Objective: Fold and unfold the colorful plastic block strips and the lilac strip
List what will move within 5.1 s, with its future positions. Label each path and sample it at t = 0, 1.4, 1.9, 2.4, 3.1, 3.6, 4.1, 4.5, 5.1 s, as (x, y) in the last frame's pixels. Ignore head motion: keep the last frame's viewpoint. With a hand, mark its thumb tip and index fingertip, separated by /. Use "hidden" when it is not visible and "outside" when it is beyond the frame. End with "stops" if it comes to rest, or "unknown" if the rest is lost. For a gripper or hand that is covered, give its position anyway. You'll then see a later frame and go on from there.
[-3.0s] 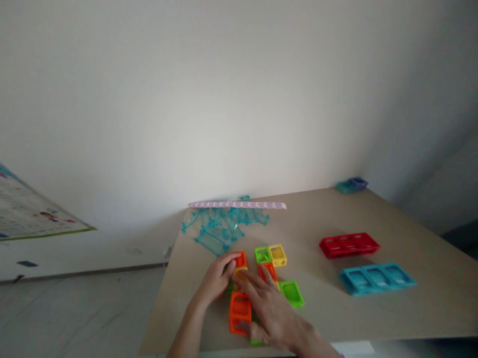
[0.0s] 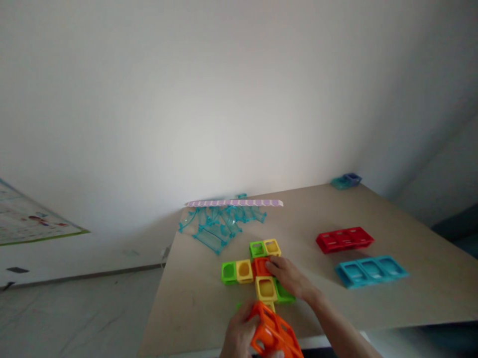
orange plastic block: (285, 342) (242, 246) (247, 247) (246, 249) (272, 313) (272, 316) (274, 309) (309, 227) (327, 219)
orange plastic block: (264, 324) (231, 256) (232, 258) (231, 259) (242, 312) (243, 321) (252, 318) (295, 228) (314, 222)
orange plastic block: (261, 266) (261, 271) (261, 271) (281, 266) (300, 314) (297, 311) (289, 305) (322, 225) (339, 217)
left hand: (275, 351)/(274, 338) (230, 255)/(231, 252) (235, 254)/(234, 251) (237, 253)/(235, 249) (258, 334)/(252, 325) (254, 330)/(246, 306) (263, 322)/(258, 294) (252, 318)/(254, 304) (242, 310)/(245, 305)
right hand: (266, 262)/(269, 274) (263, 265)/(265, 279) (266, 264)/(270, 279) (291, 262)/(283, 266) (288, 271)/(277, 298) (281, 314)/(270, 292) (287, 324)/(268, 286) (321, 232)/(307, 221) (338, 227)/(322, 211)

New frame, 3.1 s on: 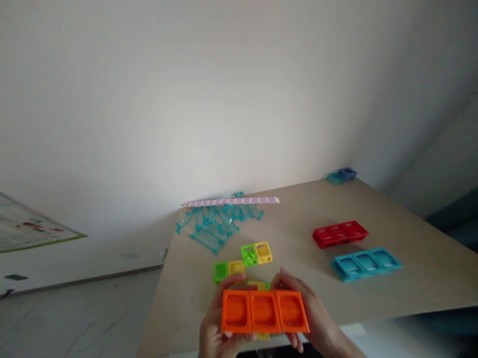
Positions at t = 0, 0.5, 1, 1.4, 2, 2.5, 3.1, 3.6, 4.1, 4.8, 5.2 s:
orange plastic block: (264, 311) (264, 314) (267, 307) (304, 223) (322, 215) (323, 222) stops
orange plastic block: (236, 311) (236, 321) (247, 317) (290, 225) (310, 218) (309, 225) stops
orange plastic block: (293, 311) (289, 309) (282, 302) (317, 222) (334, 212) (337, 218) stops
green plastic block: (236, 320) (236, 320) (236, 320) (236, 320) (236, 320) (236, 320) (236, 320) (236, 320) (236, 320) (228, 323) (224, 330)
left hand: (253, 333)/(248, 324) (249, 328)/(242, 305) (259, 320)/(254, 293) (248, 316)/(250, 303) (238, 309)/(242, 304) (240, 311)/(245, 308) (240, 309)/(244, 288) (242, 337)/(238, 304) (241, 326)/(238, 296) (234, 322)/(235, 300) (233, 325)/(229, 296)
right hand: (283, 268)/(273, 295) (275, 311)/(267, 290) (283, 320)/(263, 284) (316, 228)/(302, 217) (334, 222)/(318, 206) (327, 244)/(322, 223) (328, 249)/(319, 229) (304, 302)/(290, 271) (268, 348)/(258, 292) (262, 316)/(250, 294) (266, 341)/(256, 300)

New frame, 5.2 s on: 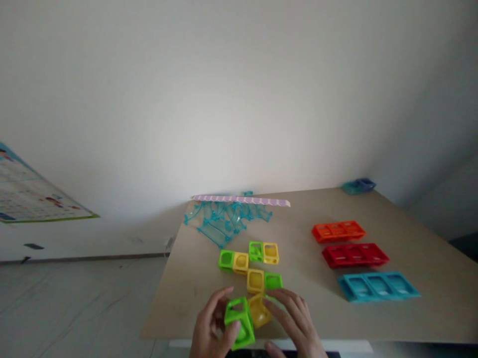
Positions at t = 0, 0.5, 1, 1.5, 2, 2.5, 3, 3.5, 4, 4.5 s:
green plastic block: (239, 323) (260, 305) (240, 287) (255, 285) (256, 298) (248, 292) (283, 340) (286, 345) (281, 340) (294, 350)
green plastic block: (226, 260) (226, 260) (224, 266) (225, 299) (236, 311) (226, 302) (259, 323) (260, 324) (258, 320) (268, 331)
green plastic block: (273, 282) (273, 282) (273, 282) (273, 282) (273, 282) (273, 282) (278, 283) (278, 282) (280, 282) (287, 292)
yellow plastic block: (259, 310) (276, 311) stops
left hand: (237, 320)/(234, 292) (228, 276)/(229, 263) (222, 272)/(223, 270) (227, 301)/(221, 274) (252, 321)/(246, 293) (234, 295)/(231, 280) (269, 328)/(266, 296) (270, 335)/(272, 302) (265, 325)/(259, 277) (274, 343)/(259, 278)
right hand: (268, 341)/(261, 300) (255, 319)/(256, 289) (240, 300)/(239, 269) (254, 294)/(252, 269) (261, 309)/(258, 277) (277, 296)/(271, 284) (272, 286)/(271, 275) (272, 292)/(274, 283) (273, 278)/(277, 284) (279, 267)/(286, 298)

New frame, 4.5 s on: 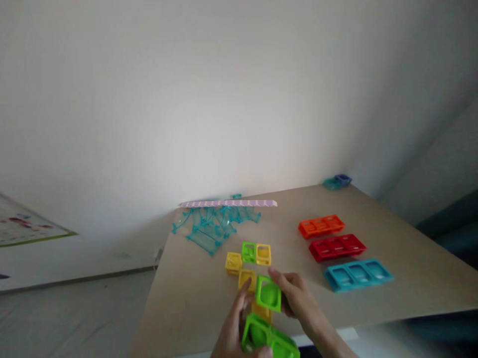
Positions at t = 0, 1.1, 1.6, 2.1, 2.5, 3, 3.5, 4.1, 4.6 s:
green plastic block: (284, 349) (249, 306) (251, 296) (260, 318) (245, 324) (230, 315) (253, 326) (256, 338) (249, 335)
green plastic block: (257, 334) (233, 300) (233, 292) (238, 307) (222, 315) (208, 312) (228, 326) (229, 339) (223, 340)
green plastic block: (268, 293) (233, 271) (234, 267) (241, 276) (224, 283) (207, 283) (227, 290) (227, 300) (220, 303)
green plastic block: (249, 253) (247, 251) (258, 244) (263, 284) (247, 289) (228, 283) (250, 291) (252, 299) (245, 300)
yellow plastic block: (264, 255) hidden (269, 261) (288, 301) (271, 295) (266, 260) (265, 264) stops
left hand: (266, 345)/(250, 281) (223, 276)/(230, 264) (226, 273)/(229, 261) (245, 292)/(233, 266) (232, 296)/(225, 272) (213, 297)/(208, 275) (225, 301)/(215, 272) (234, 313)/(220, 277) (234, 314)/(211, 273)
right hand: (268, 268)/(276, 298) (246, 258)/(243, 247) (254, 244)/(255, 244) (260, 279)/(254, 280) (260, 289)/(252, 284) (263, 261)/(261, 245) (257, 353)/(248, 273) (256, 353)/(256, 277) (258, 353)/(258, 271)

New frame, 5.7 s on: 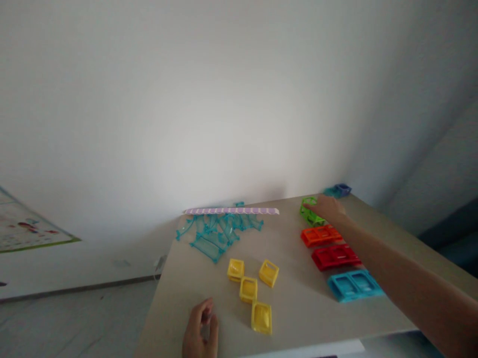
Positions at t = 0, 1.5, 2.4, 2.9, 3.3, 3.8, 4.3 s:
yellow plastic block: (269, 272) (253, 266) (247, 272) (246, 274) (242, 273) (229, 266) (242, 274)
yellow plastic block: (236, 270) (236, 272) (234, 279) (233, 285) (230, 285) (222, 279) (238, 290)
yellow plastic block: (249, 289) (249, 289) (254, 292) (254, 293) (257, 291) (268, 272) (258, 281)
yellow plastic block: (261, 317) (261, 317) (261, 317) (275, 302) (280, 301) (288, 285) (281, 285)
left hand: (214, 312)/(212, 304) (237, 283)/(231, 265) (236, 291)/(243, 272) (240, 292)/(245, 279) (238, 288)/(239, 276) (227, 278)/(221, 266) (237, 296)/(240, 279)
right hand: (303, 197)/(310, 202) (256, 255)/(264, 274) (263, 274)/(255, 272) (269, 336)/(258, 304) (275, 323)/(268, 300) (278, 286)/(273, 277) (265, 274)/(265, 288)

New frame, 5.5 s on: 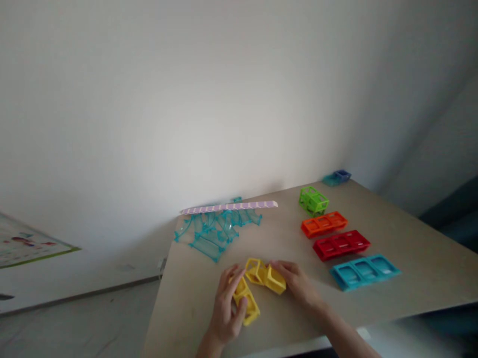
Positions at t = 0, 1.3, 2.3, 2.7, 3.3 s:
yellow plastic block: (240, 290) (240, 284) (236, 287) (243, 309) (239, 306)
yellow plastic block: (249, 309) (253, 304) (250, 304) (261, 321) (256, 321)
yellow plastic block: (255, 271) (252, 276) (246, 272) (247, 285) (245, 283)
yellow plastic block: (275, 279) (273, 286) (260, 285) (264, 295) (263, 295)
left hand: (243, 297)/(243, 271) (248, 296)/(251, 272) (240, 291)/(228, 267) (253, 304)/(248, 286) (250, 302)/(247, 282)
right hand: (270, 262)/(269, 276) (270, 276)/(257, 271) (268, 286)/(258, 276) (273, 289)/(271, 289) (269, 290)/(275, 294)

